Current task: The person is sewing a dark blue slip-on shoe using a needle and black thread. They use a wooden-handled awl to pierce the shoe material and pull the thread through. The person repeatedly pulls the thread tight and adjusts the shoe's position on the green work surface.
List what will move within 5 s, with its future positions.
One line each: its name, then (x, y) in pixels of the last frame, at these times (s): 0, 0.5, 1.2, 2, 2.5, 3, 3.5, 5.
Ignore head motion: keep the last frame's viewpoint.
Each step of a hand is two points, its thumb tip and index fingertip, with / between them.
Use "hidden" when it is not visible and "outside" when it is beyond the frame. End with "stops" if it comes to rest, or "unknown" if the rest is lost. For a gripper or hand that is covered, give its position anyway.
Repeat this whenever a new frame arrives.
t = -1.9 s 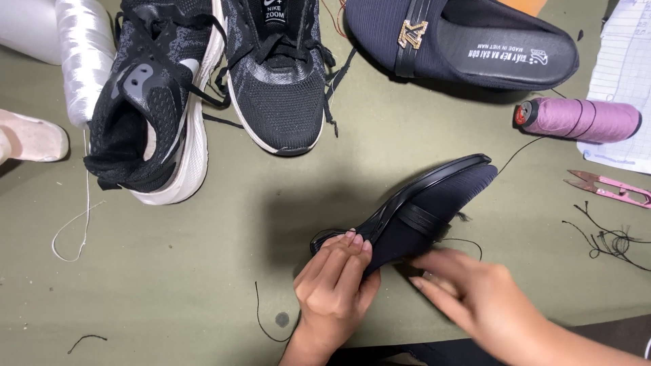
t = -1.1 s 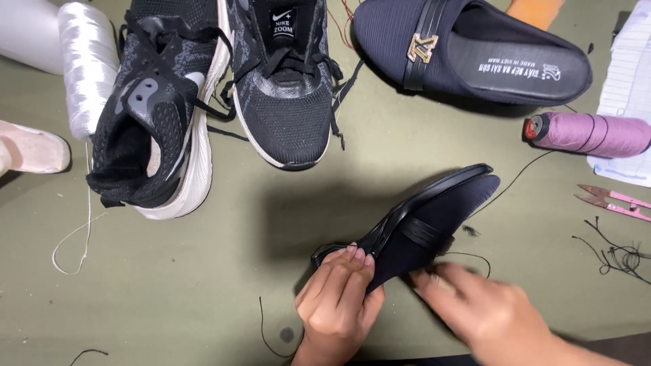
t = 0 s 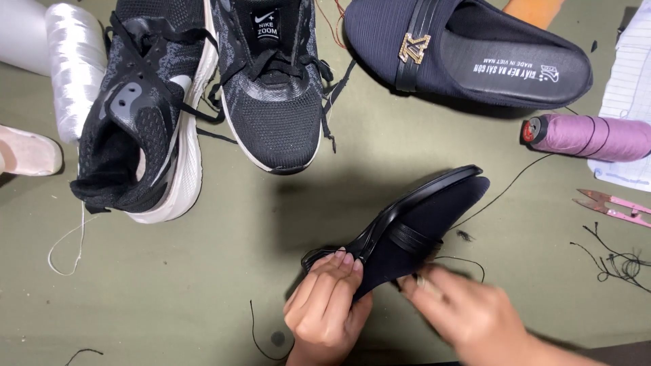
dark blue slip-on shoe: (401, 230) (401, 230) (405, 233) (421, 251) (421, 254) (416, 246) (413, 245) (410, 244)
wooden-handled awl: (427, 286) (425, 291) (423, 297) (423, 307) (430, 310) (423, 297) stops
left hand: (359, 277)/(360, 269) (358, 280)/(361, 269) (364, 284)/(365, 271) (353, 269)/(359, 262) (354, 257)/(352, 269) (352, 261)/(351, 265) (354, 263)/(353, 270) (367, 278)/(360, 273)
right hand: (421, 298)/(399, 280) (418, 295)/(396, 283) (404, 299)/(396, 290) (414, 306)/(412, 294) (411, 309)/(423, 294) (419, 300)/(410, 288) (418, 300)/(407, 288) (410, 301)/(405, 287)

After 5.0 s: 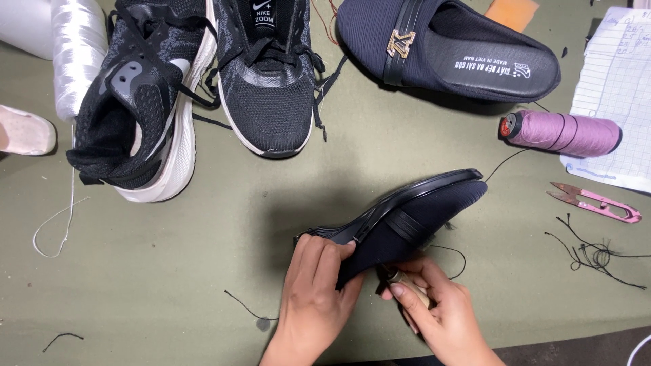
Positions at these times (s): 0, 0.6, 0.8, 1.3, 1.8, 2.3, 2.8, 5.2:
dark blue slip-on shoe: (397, 225) (396, 221) (398, 222) (401, 226) (402, 229) (405, 231) (410, 229) (425, 230)
wooden-handled awl: (407, 285) (403, 285) (399, 289) (396, 290) (406, 294) (406, 294) (414, 283) (441, 274)
black sewing thread: (460, 253) (460, 252) (461, 252) (461, 251) (462, 251) (463, 252) (463, 253) (288, 290)
left hand: (355, 258)/(348, 251) (353, 251)/(351, 254) (353, 248)/(352, 254) (349, 249)/(353, 253) (353, 247)/(353, 251) (353, 244)/(354, 254) (350, 241)/(360, 246) (373, 246)/(369, 251)
right hand: (396, 285)/(391, 273) (391, 283)/(382, 273) (389, 290)/(384, 274) (390, 294)/(388, 275) (395, 297)/(381, 278) (398, 298)/(386, 275) (415, 289)/(401, 271) (480, 293)/(437, 267)

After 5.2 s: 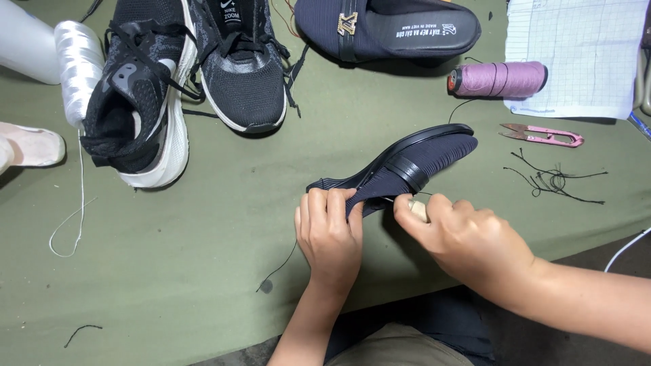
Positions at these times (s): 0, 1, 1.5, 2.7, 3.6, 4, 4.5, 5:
dark blue slip-on shoe: (395, 171) (402, 176) (408, 176) (413, 176) (399, 157) (401, 156) (398, 152) (368, 179)
wooden-handled awl: (415, 208) (422, 215) (410, 212) (428, 220) (438, 209) (448, 228) (430, 233) (426, 220)
black sewing thread: (288, 256) (290, 250) (291, 249) (294, 248) (413, 197) (421, 195) (422, 193) (416, 195)
left hand: (354, 195)/(350, 198) (362, 198)/(354, 199) (369, 200)/(356, 195) (373, 203)/(356, 188) (362, 196)/(351, 182) (373, 197)/(352, 178) (355, 190)/(355, 182) (319, 182)/(296, 213)
right hand: (450, 217)/(410, 202) (461, 224)/(421, 210) (422, 238)/(431, 223) (428, 222)/(419, 238) (477, 223)/(436, 207) (450, 244)/(443, 215) (424, 241)/(420, 226) (409, 231)/(413, 210)

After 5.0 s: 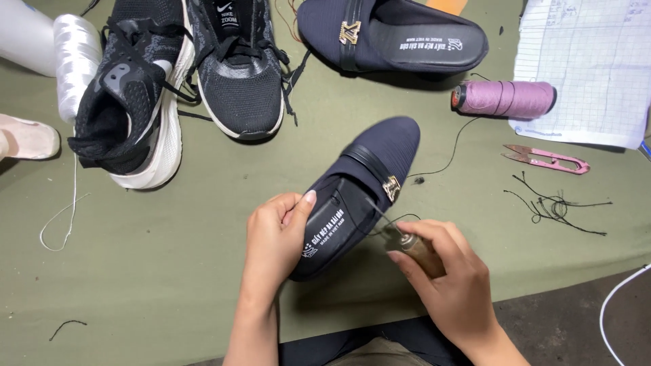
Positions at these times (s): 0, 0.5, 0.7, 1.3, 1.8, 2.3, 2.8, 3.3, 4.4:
dark blue slip-on shoe: (358, 195) (346, 184) (354, 189) (374, 194) (373, 195) (371, 193) (369, 194) (366, 194) (338, 189)
wooden-handled awl: (412, 244) (393, 234) (377, 253) (395, 256) (414, 245) (407, 239) (530, 204) (470, 222) (470, 222)
black sewing thread: (405, 217) (386, 218) (397, 217) (356, 214) (354, 214) (348, 209) stops
left hand: (308, 194)/(281, 226) (305, 206)/(307, 199) (314, 213)/(322, 199) (337, 236)/(341, 220) (335, 232)/(340, 218) (332, 228)/(335, 213) (324, 226)/(327, 211) (322, 229)/(326, 209) (224, 326)/(199, 284)
right hand: (396, 253)/(401, 231) (396, 248)/(392, 228) (385, 268)/(379, 243) (402, 264)/(400, 245) (422, 253)/(412, 242) (419, 244)/(407, 232) (550, 202)/(547, 188) (392, 228)/(387, 210) (341, 266)/(361, 223)

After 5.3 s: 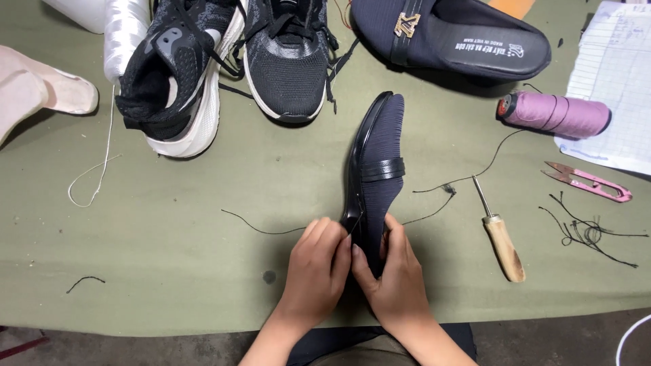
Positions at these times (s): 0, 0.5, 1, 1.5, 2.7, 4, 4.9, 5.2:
dark blue slip-on shoe: (375, 185) (371, 186) (361, 179) (344, 172) (359, 178) (369, 183) (372, 178) (361, 177)
black sewing thread: (295, 230) (285, 244) (270, 236) (256, 221) (364, 214) (277, 240) (272, 225) (272, 220)
left hand: (345, 236)/(341, 254) (338, 270)/(333, 275) (337, 215)/(334, 226) (313, 210)/(320, 211) (331, 212)/(328, 228) (314, 220)/(341, 238) (316, 203)/(335, 232) (307, 194)/(325, 224)
right hand: (356, 250)/(378, 215) (356, 251)/(375, 218) (338, 252)/(357, 221) (329, 265)/(338, 215) (363, 219)/(368, 231) (358, 248)/(376, 220) (354, 245)/(374, 216) (374, 244)/(373, 245)

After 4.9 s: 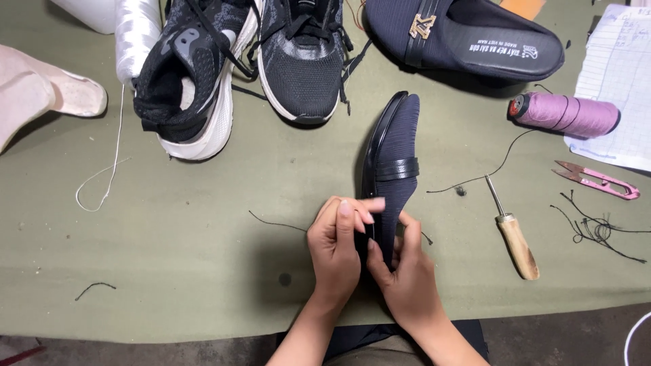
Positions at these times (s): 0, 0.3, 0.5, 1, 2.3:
dark blue slip-on shoe: (392, 179) (383, 179) (370, 181) stops
black sewing thread: (297, 228) (292, 223) (284, 219) (367, 205) (408, 284)
left hand: (341, 204)/(359, 234) (329, 196)/(347, 225) (310, 190)/(328, 219) (308, 186)/(321, 217) (356, 359)/(347, 330)
right hand: (371, 246)/(390, 217) (393, 245)/(391, 246) (385, 242)/(374, 257) (387, 226)/(375, 251) (429, 330)/(428, 339)

